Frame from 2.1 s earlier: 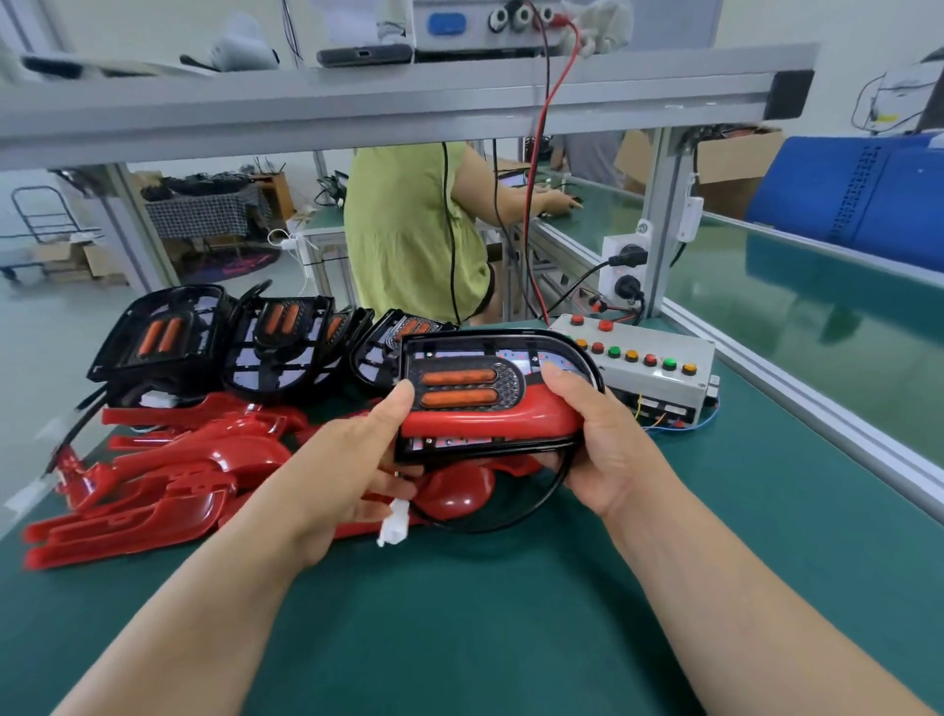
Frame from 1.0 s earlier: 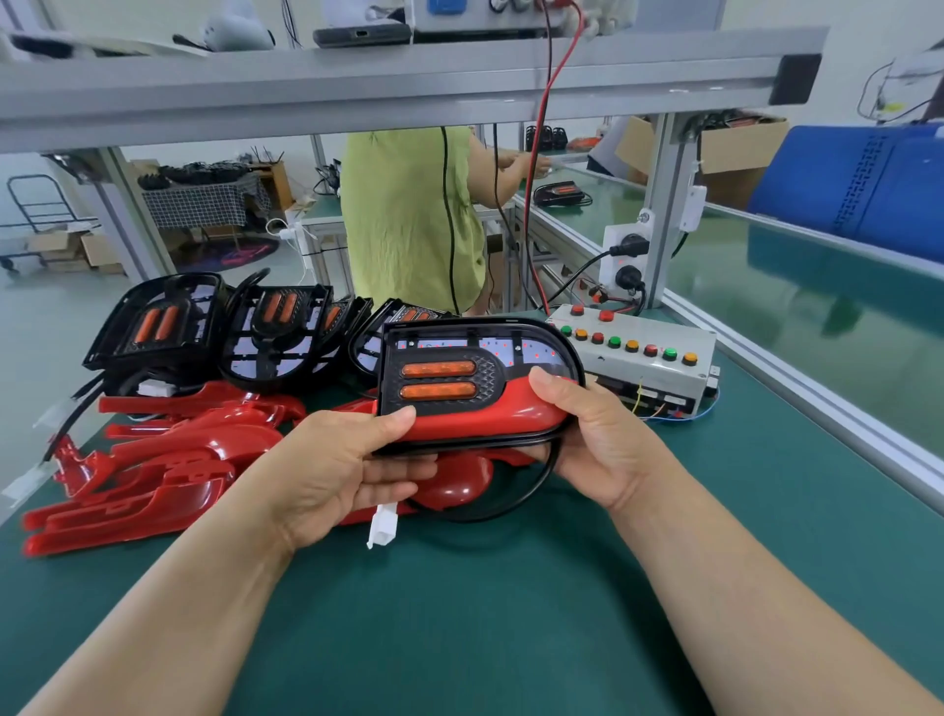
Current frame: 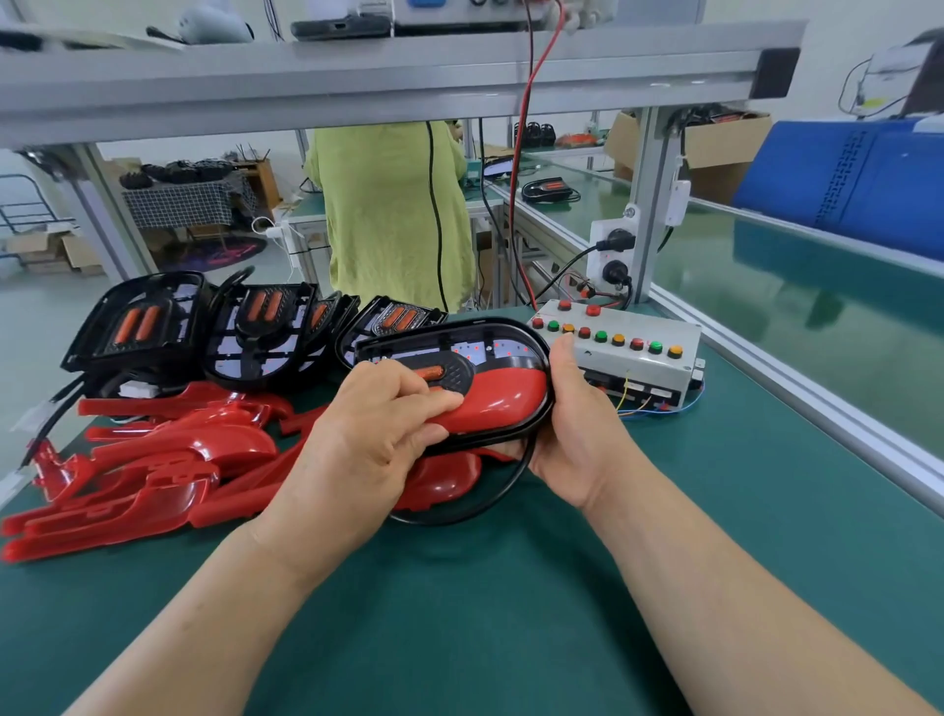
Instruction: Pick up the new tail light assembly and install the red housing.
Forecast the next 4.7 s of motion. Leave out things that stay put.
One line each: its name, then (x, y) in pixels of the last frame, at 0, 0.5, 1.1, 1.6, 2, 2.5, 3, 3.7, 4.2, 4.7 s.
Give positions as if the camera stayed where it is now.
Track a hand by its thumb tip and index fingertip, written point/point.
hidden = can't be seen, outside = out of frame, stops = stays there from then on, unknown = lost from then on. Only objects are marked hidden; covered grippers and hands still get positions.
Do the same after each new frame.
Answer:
black tail light assembly with orange strips and cable: (454, 375) (459, 380) (456, 379) (447, 357) (399, 382) (426, 355) (396, 387) (385, 387) (454, 380) (447, 385)
curved red plastic housing: (481, 407) (482, 416) (482, 417) (486, 411) (502, 407) (501, 408) (506, 410) (472, 416) (476, 416) (472, 424)
left hand: (438, 429)/(457, 393) (443, 439)/(467, 404) (464, 442)/(462, 403) (498, 434)/(476, 364) (523, 436)/(515, 379) (493, 436)/(497, 364) (493, 438)/(497, 371) (506, 432)/(493, 341) (388, 417)/(419, 442) (386, 437)/(407, 437)
right hand: (557, 334)/(484, 365) (482, 380)/(481, 366) (486, 376)/(482, 368) (547, 333)/(490, 369) (542, 333)/(499, 382) (548, 332)/(488, 367) (550, 336)/(489, 363) (469, 396)/(481, 364) (499, 390)/(487, 357) (486, 403)/(482, 360)

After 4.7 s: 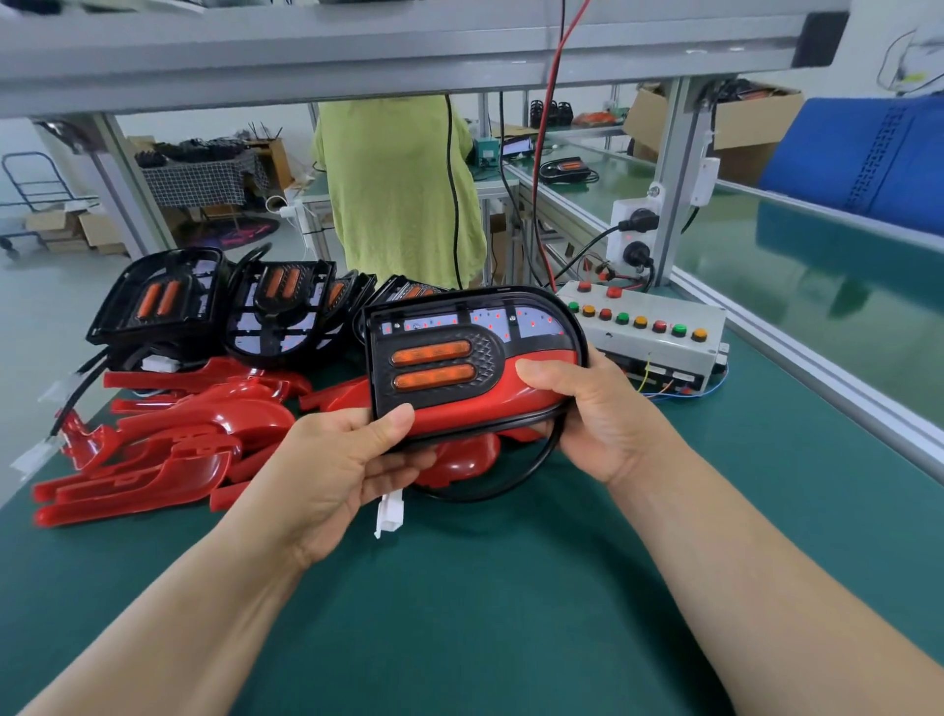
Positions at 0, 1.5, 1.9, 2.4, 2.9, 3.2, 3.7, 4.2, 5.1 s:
black tail light assembly with orange strips and cable: (469, 363) (473, 385) (468, 393) (464, 401) (464, 404) (462, 405) (463, 407) stops
curved red plastic housing: (494, 403) (500, 420) (495, 430) (492, 435) (492, 440) stops
curved red plastic housing: (227, 418) (251, 347) (462, 310) (469, 337) (471, 342) (471, 343) (469, 350) (469, 354) (476, 360)
left hand: (408, 413)/(428, 415) (203, 366)/(228, 340) (409, 336)/(440, 291) (418, 349)/(446, 315) (422, 356)/(449, 318) (426, 354)/(450, 317) (420, 364)/(439, 342) (427, 370)/(448, 351) (435, 371)/(462, 353)
right hand: (509, 382)/(504, 339) (555, 326)/(521, 339) (550, 334)/(519, 323) (564, 315)/(519, 330) (568, 315)/(522, 330) (565, 313)/(517, 332) (556, 318)/(512, 338) (514, 343)/(496, 345) (505, 356)/(494, 353)

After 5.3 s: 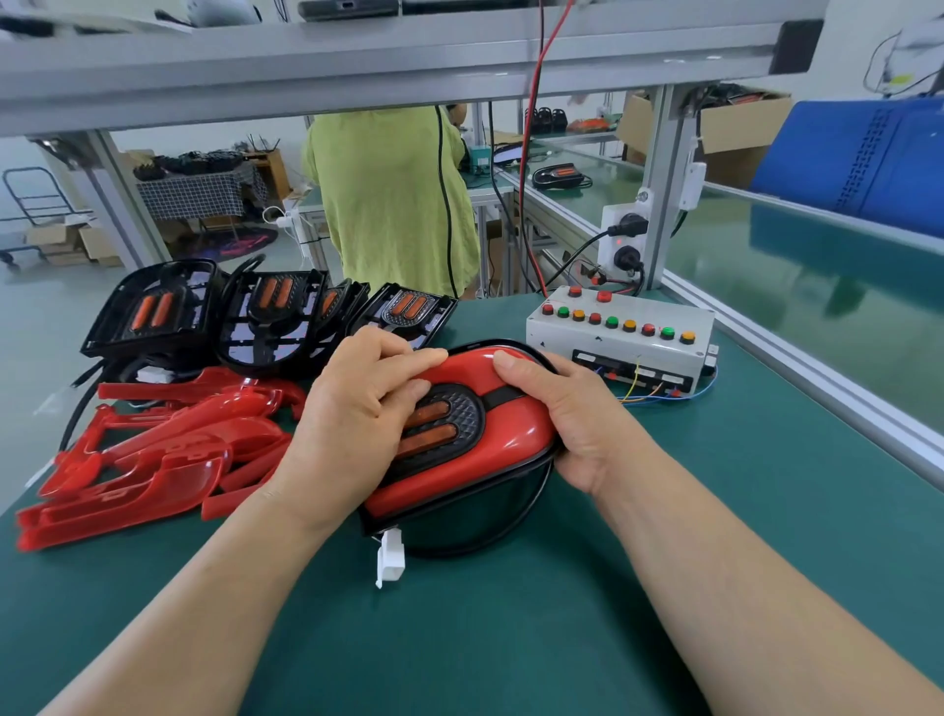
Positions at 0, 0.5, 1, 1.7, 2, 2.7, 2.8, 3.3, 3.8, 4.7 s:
black tail light assembly with orange strips and cable: (456, 418) (458, 416) (457, 417) (463, 417) (463, 415) (465, 415) (465, 414) (491, 427) (537, 460) (526, 452)
curved red plastic housing: (482, 452) (482, 453) (482, 454) (488, 454) (488, 452) (490, 452) (490, 451) (515, 465) (556, 507) (546, 483)
curved red plastic housing: (460, 366) (455, 363) (454, 365) (460, 366) (460, 363) (463, 361) (463, 361) (489, 375) (545, 406) (523, 404)
left hand: (425, 380)/(448, 359) (366, 356)/(415, 386) (375, 369)/(407, 382) (384, 367)/(406, 377) (381, 360)/(404, 375) (376, 362)/(408, 375) (377, 362)/(411, 376) (400, 369)/(434, 389) (449, 390)/(492, 409) (442, 400)/(465, 418)
right hand: (492, 365)/(484, 359) (501, 361)/(492, 357) (499, 366)/(490, 358) (501, 366)/(496, 359) (503, 360)/(494, 358) (576, 310)/(512, 347) (578, 311)/(514, 349) (579, 333)/(542, 354) (669, 365)/(668, 346) (765, 333)/(787, 282)

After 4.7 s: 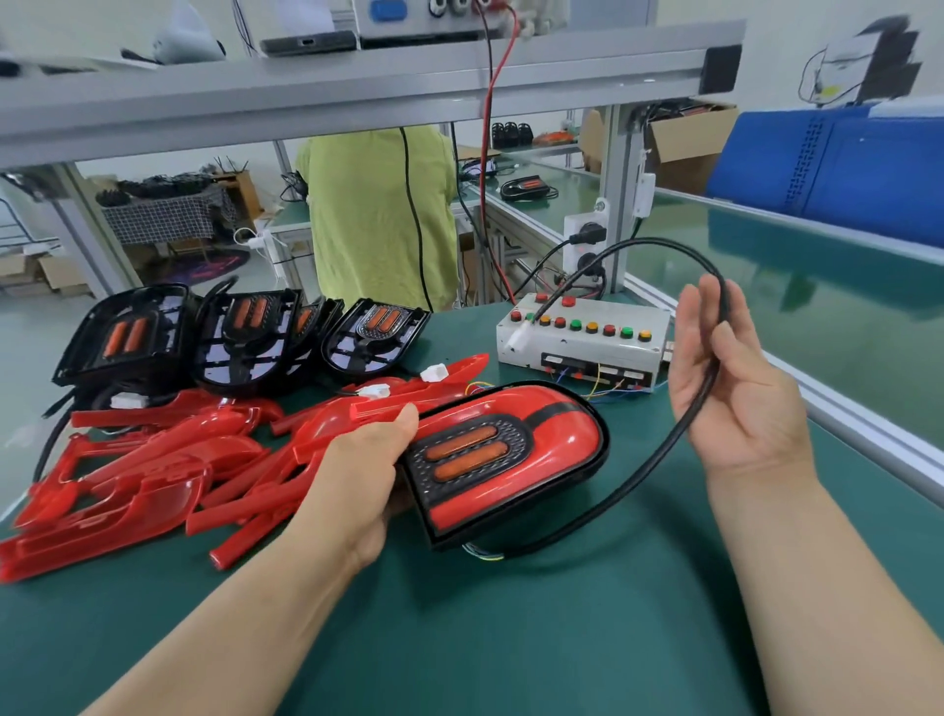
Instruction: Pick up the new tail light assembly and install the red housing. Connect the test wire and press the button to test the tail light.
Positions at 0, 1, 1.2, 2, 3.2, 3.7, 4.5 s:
black tail light assembly with orange strips and cable: (499, 450) (538, 498) (533, 508) (550, 490) stops
curved red plastic housing: (519, 478) (549, 551) (541, 560) (554, 530) stops
curved red plastic housing: (494, 406) (552, 450) (552, 463) (572, 461) stops
multicolored test wire with white connector: hidden (567, 428) (567, 428) (567, 428) (603, 433) (592, 356) (574, 344)
left hand: (416, 406)/(440, 423) (471, 405)/(486, 431) (470, 413)/(488, 443) (515, 358)/(511, 370) (578, 435)/(584, 431) (537, 371)/(548, 364) (518, 356)/(534, 357)
right hand: (704, 327)/(718, 280) (661, 329)/(671, 305) (608, 347)/(604, 329) (571, 380)/(574, 377) (562, 353)/(561, 347) (587, 369)/(591, 369) (584, 362)/(570, 379)

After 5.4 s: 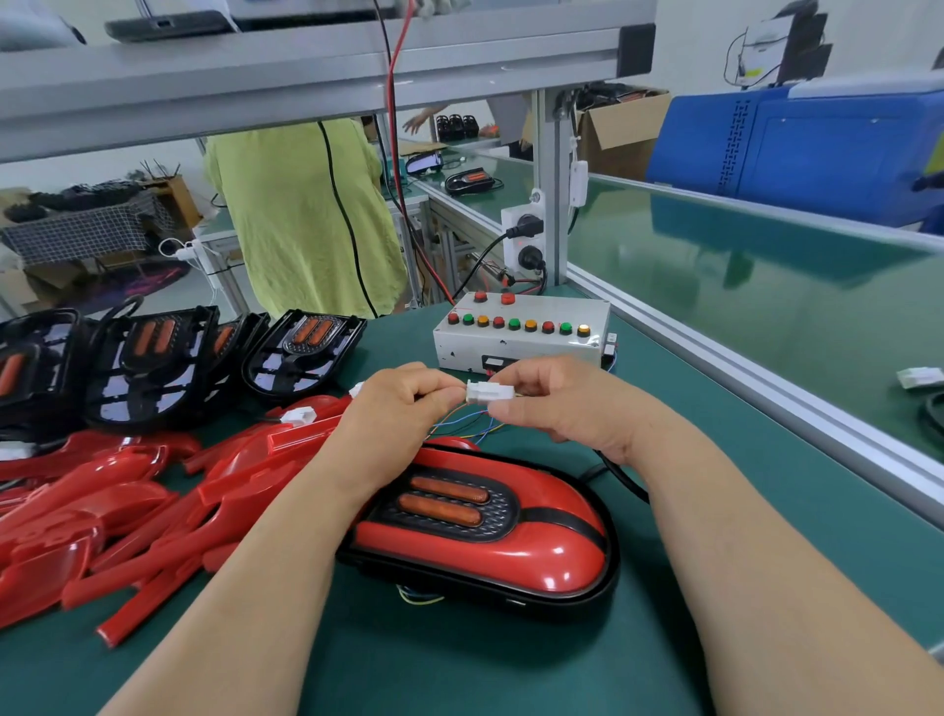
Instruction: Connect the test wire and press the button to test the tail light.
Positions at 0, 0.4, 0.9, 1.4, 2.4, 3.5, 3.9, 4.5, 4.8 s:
left hand: (462, 388)/(480, 397) (460, 392)/(471, 410) (450, 339)/(450, 362) (451, 350)/(448, 310) (466, 355)/(452, 311) (467, 335)/(493, 291) (513, 323)/(516, 296) (538, 354)/(540, 312) (549, 353)/(548, 307)
right hand: (486, 402)/(482, 401) (479, 397)/(472, 399) (494, 383)/(500, 401) (490, 381)/(503, 406) (493, 386)/(498, 404) (490, 389)/(491, 403) (486, 387)/(500, 416) stops

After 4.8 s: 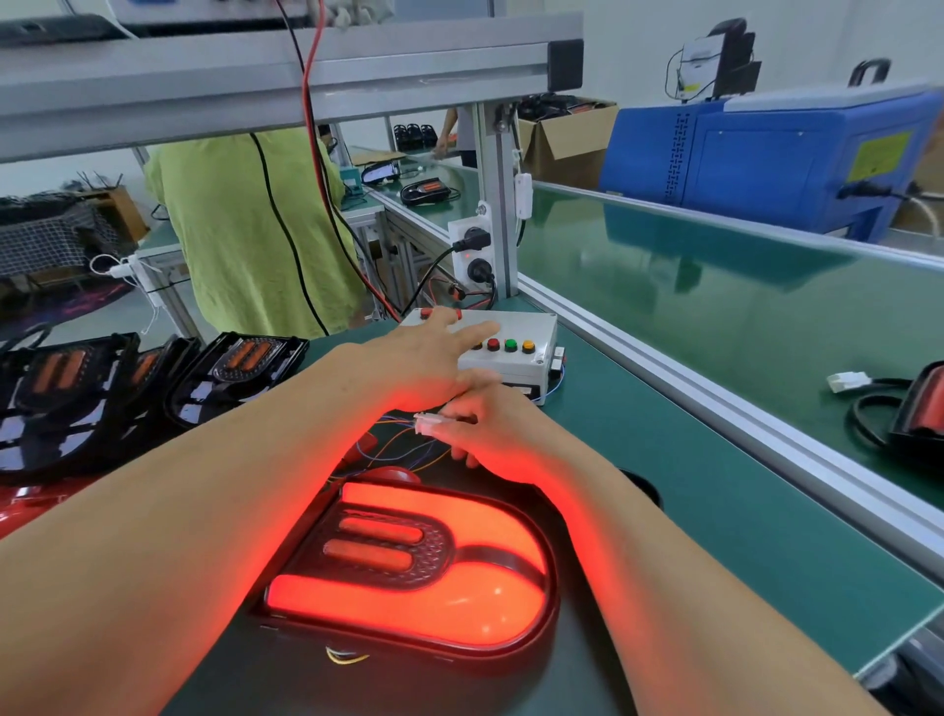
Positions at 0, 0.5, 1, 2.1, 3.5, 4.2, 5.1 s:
multicolored test wire with white connector: (423, 424) (424, 428) (422, 434) (416, 427) (392, 437) (363, 434) (427, 471)
left hand: (493, 372)/(492, 323) (506, 367)/(510, 334) (511, 382)/(511, 340) (423, 341)/(426, 360) (398, 443)/(407, 447) (364, 440)/(377, 429) (260, 461)/(275, 516)
right hand: (421, 416)/(445, 443) (420, 416)/(449, 448) (419, 427)/(445, 458) (428, 428)/(435, 440) (404, 438)/(412, 441) (443, 439)/(446, 441) (416, 448)/(440, 419)

